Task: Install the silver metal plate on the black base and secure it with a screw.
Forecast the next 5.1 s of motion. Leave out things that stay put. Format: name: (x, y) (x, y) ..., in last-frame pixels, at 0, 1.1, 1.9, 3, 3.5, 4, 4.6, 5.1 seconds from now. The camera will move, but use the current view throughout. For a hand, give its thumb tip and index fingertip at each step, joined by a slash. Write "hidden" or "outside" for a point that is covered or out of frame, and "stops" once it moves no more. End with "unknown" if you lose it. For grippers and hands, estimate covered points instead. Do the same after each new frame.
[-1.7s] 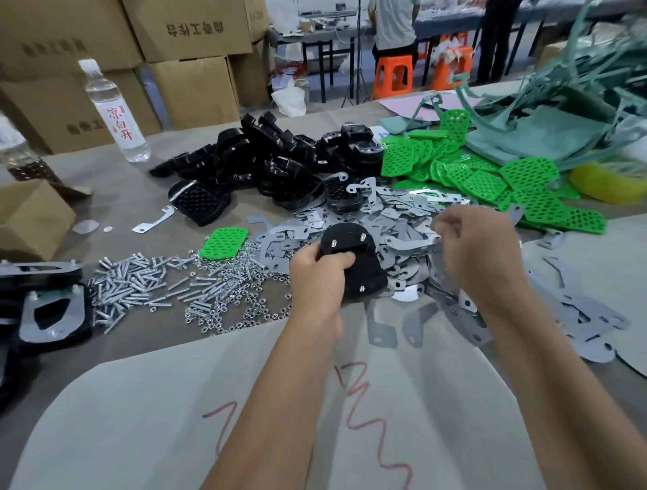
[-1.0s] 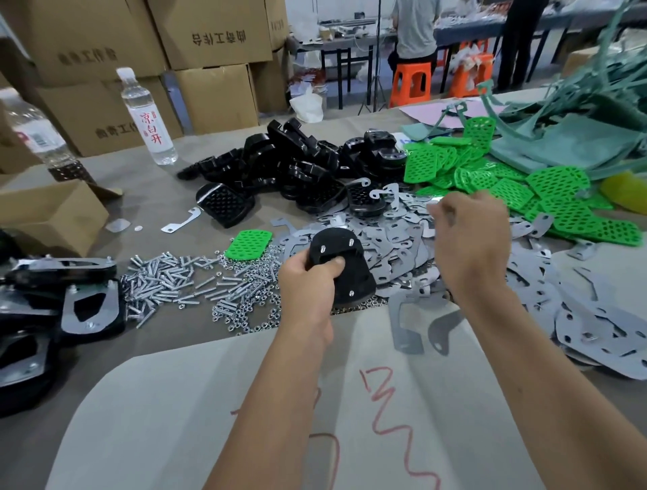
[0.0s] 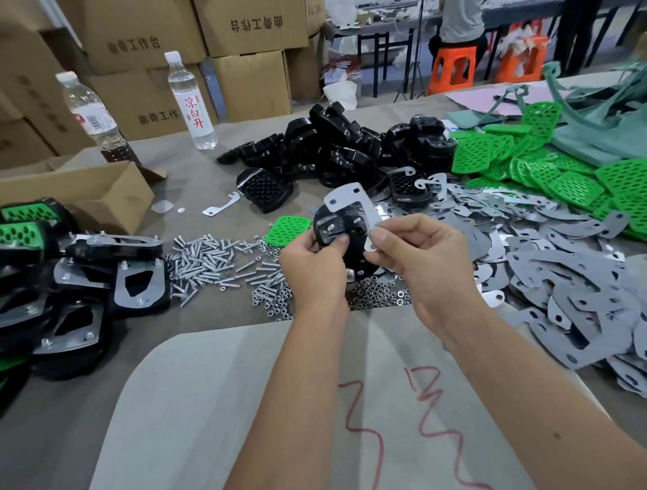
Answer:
black plastic base: (344, 234) (332, 230) (327, 229) (332, 234) (342, 240) (344, 240) (355, 244) (357, 246)
L-shaped silver metal plate: (362, 205) (357, 220) (347, 222) (351, 225) (363, 224) (365, 224) (372, 231) (374, 232)
left hand: (347, 240)/(347, 227) (335, 235)/(333, 223) (330, 234)/(326, 224) (339, 239)/(337, 227) (363, 253)/(348, 229) (363, 250)/(346, 226) (372, 253)/(355, 228) (364, 252)/(360, 229)
right hand: (373, 237)/(379, 232) (362, 253)/(373, 248) (351, 257)/(361, 256) (352, 251)/(364, 262) (370, 241)/(379, 256) (371, 240)/(380, 253) (369, 244)/(373, 252) (369, 246)/(379, 253)

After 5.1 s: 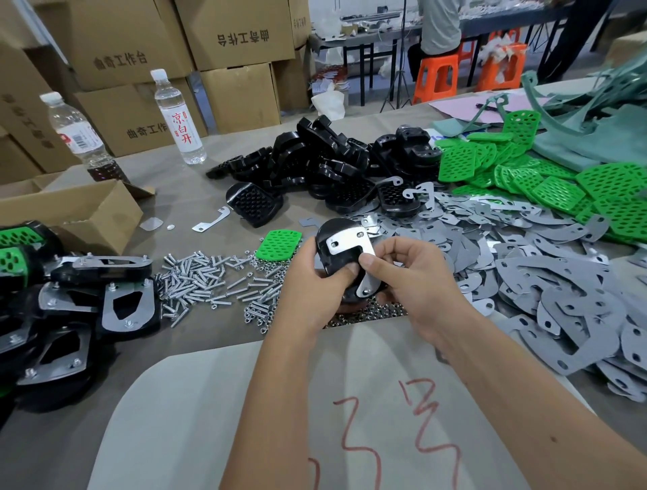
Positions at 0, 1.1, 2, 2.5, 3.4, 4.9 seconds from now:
black plastic base: (348, 259) (357, 261) (447, 208) (462, 206) (414, 222) (354, 257)
L-shaped silver metal plate: (364, 245) (371, 259) (463, 207) (476, 204) (429, 220) (369, 254)
left hand: (355, 264)/(350, 242) (353, 253)/(356, 241) (409, 252)/(396, 243) (428, 280)/(426, 265) (351, 257)/(355, 249) (336, 246)/(331, 243)
right hand: (360, 259)/(369, 265) (361, 247)/(360, 249) (462, 202)/(466, 201) (469, 200)/(469, 200) (425, 211)/(421, 212) (365, 251)/(351, 239)

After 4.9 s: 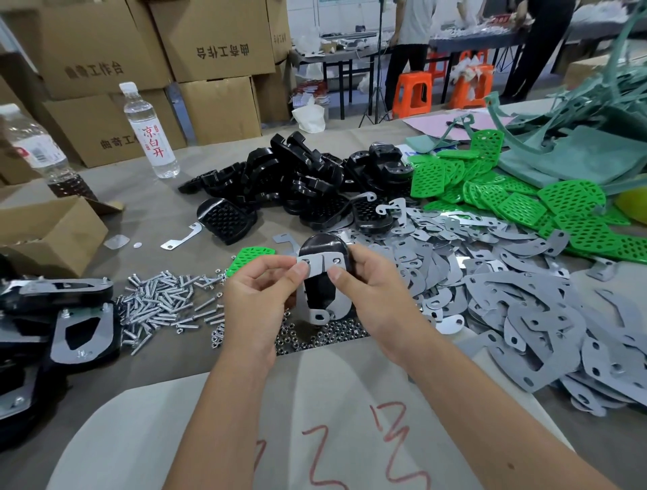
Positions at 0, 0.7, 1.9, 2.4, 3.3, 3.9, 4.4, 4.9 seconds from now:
black plastic base: (326, 277) (331, 276) (260, 269) (278, 279) (312, 289) (315, 296) stops
L-shaped silver metal plate: (341, 273) (345, 276) (275, 262) (294, 275) (328, 290) (330, 297) (328, 299) (327, 301)
curved silver metal plate: (302, 290) (310, 291) (249, 280) (264, 291) (295, 299) (296, 310) (296, 318) (297, 320)
small steel nut: hidden hidden hidden hidden (328, 268) (327, 277) (325, 279) (326, 282)
left hand: (307, 266)/(301, 264) (315, 270)/(305, 269) (254, 255)/(238, 275) (275, 260)/(264, 264) (309, 270)/(300, 275) (312, 273)/(308, 282) (327, 282)/(311, 283) (329, 284)/(310, 280)
right hand: (336, 270)/(322, 258) (338, 267)/(323, 255) (316, 320)/(315, 312) (307, 324)/(316, 320) (332, 267)/(330, 260) (332, 279)/(326, 277) stops

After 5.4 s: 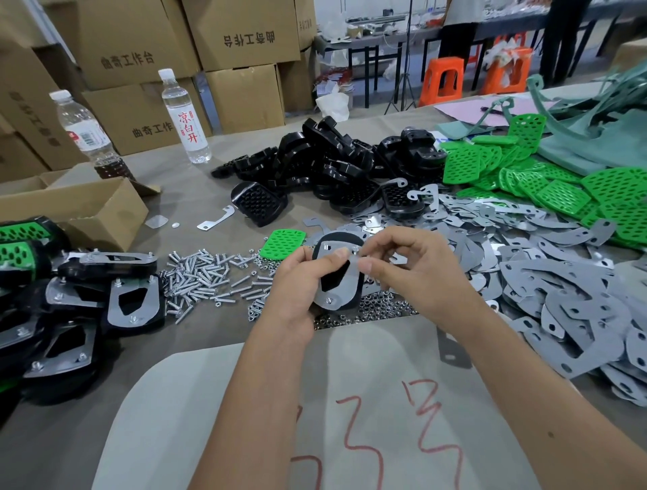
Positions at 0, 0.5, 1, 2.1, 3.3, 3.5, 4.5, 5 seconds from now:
black plastic base: (338, 271) (337, 269) (325, 265) (344, 279) (269, 250) (277, 251) (329, 279) (337, 290)
L-shaped silver metal plate: (352, 273) (352, 268) (339, 263) (360, 277) (286, 243) (293, 246) (347, 280) (358, 291)
curved silver metal plate: (319, 286) (320, 284) (310, 280) (333, 287) (262, 260) (270, 262) (311, 294) (315, 294)
small steel nut: (355, 256) (354, 249) (337, 243) hidden (272, 226) (282, 227) (352, 270) (365, 288)
left hand: (350, 256)/(338, 251) (345, 252)/(331, 252) (335, 249)/(320, 250) (353, 258)/(333, 260) (261, 239)/(243, 258) (269, 240)/(251, 259) (335, 258)/(325, 264) (342, 270)/(342, 276)
right hand: (357, 264)/(364, 259) (360, 249)/(351, 234) (394, 223)/(398, 286) (361, 257)/(369, 265) (315, 313)/(320, 310) (315, 302)/(324, 301) (347, 257)/(346, 240) (345, 263)/(344, 257)

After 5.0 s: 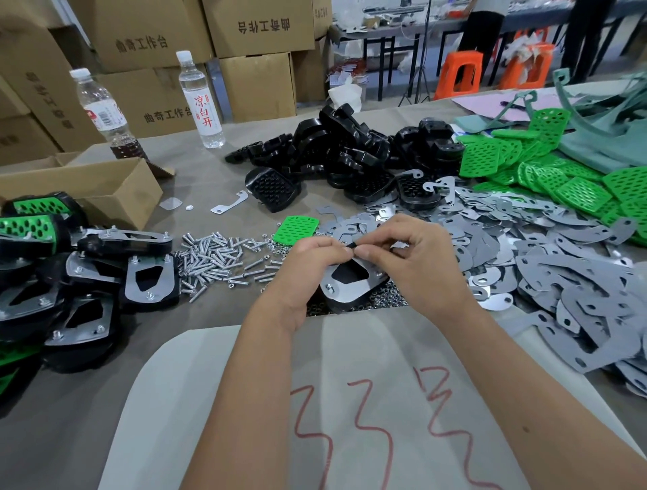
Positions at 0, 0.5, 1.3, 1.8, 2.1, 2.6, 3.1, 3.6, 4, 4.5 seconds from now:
right hand: (360, 249)/(359, 242) (363, 244)/(358, 242) (363, 251)/(356, 245) (359, 253)/(357, 246) (356, 253)/(361, 249) (362, 254)/(361, 248) (362, 246)/(361, 245) (369, 252)/(357, 247) (365, 252)/(360, 244) (369, 244)/(372, 255)

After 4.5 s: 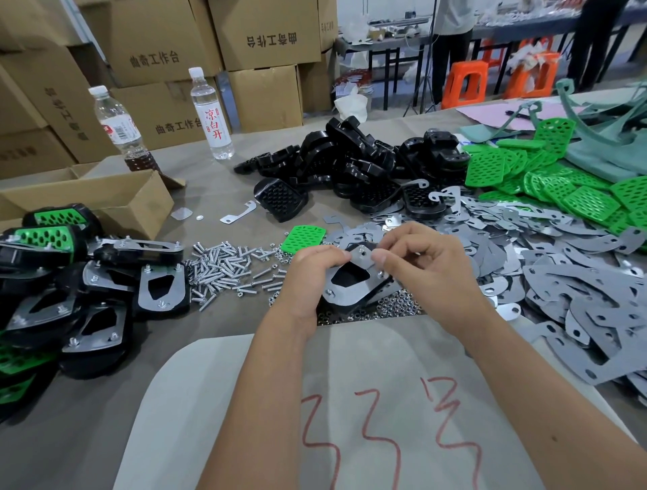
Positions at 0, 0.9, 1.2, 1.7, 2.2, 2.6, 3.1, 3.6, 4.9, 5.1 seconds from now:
black plastic base: (354, 276) (353, 274) (353, 272) (305, 230) (331, 239) (347, 240) (351, 232) (351, 241) (352, 234) (354, 230)
L-shaped silver metal plate: (374, 275) (372, 271) (371, 268) (320, 219) (345, 227) (362, 228) (367, 219) (365, 229) (366, 226) (368, 222)
curved silver metal plate: (330, 281) (330, 280) (329, 276) (294, 234) (321, 245) (336, 244) (342, 239) (340, 249) (339, 248) (341, 243)
small steel nut: (381, 273) (378, 268) (377, 263) (299, 207) (332, 214) (349, 216) (352, 206) (343, 218) (348, 212) (351, 207)
small steel nut: (363, 253) (358, 248) (356, 246) (280, 219) (313, 226) (330, 227) (333, 222) (330, 236) (328, 232) (331, 226)
small steel nut: hidden hidden hidden hidden (365, 248) (365, 254) (377, 242) (376, 245) (374, 259) (378, 254)
left hand: (354, 258)/(358, 262) (351, 254)/(355, 255) (348, 251)/(353, 255) (301, 229)/(300, 227) (349, 255)/(331, 236) (364, 254)/(345, 238) (371, 245)/(360, 227) (368, 252)/(369, 244) (371, 264)/(362, 242) (373, 257)/(364, 235)
right hand: (375, 253)/(378, 264) (388, 226)/(371, 258) (380, 234)/(365, 257) (340, 314)/(342, 310) (366, 258)/(369, 246) (364, 258)/(364, 251) (380, 242)/(380, 237) (376, 249)/(378, 241) (388, 241)/(391, 244) (391, 239)/(394, 241)

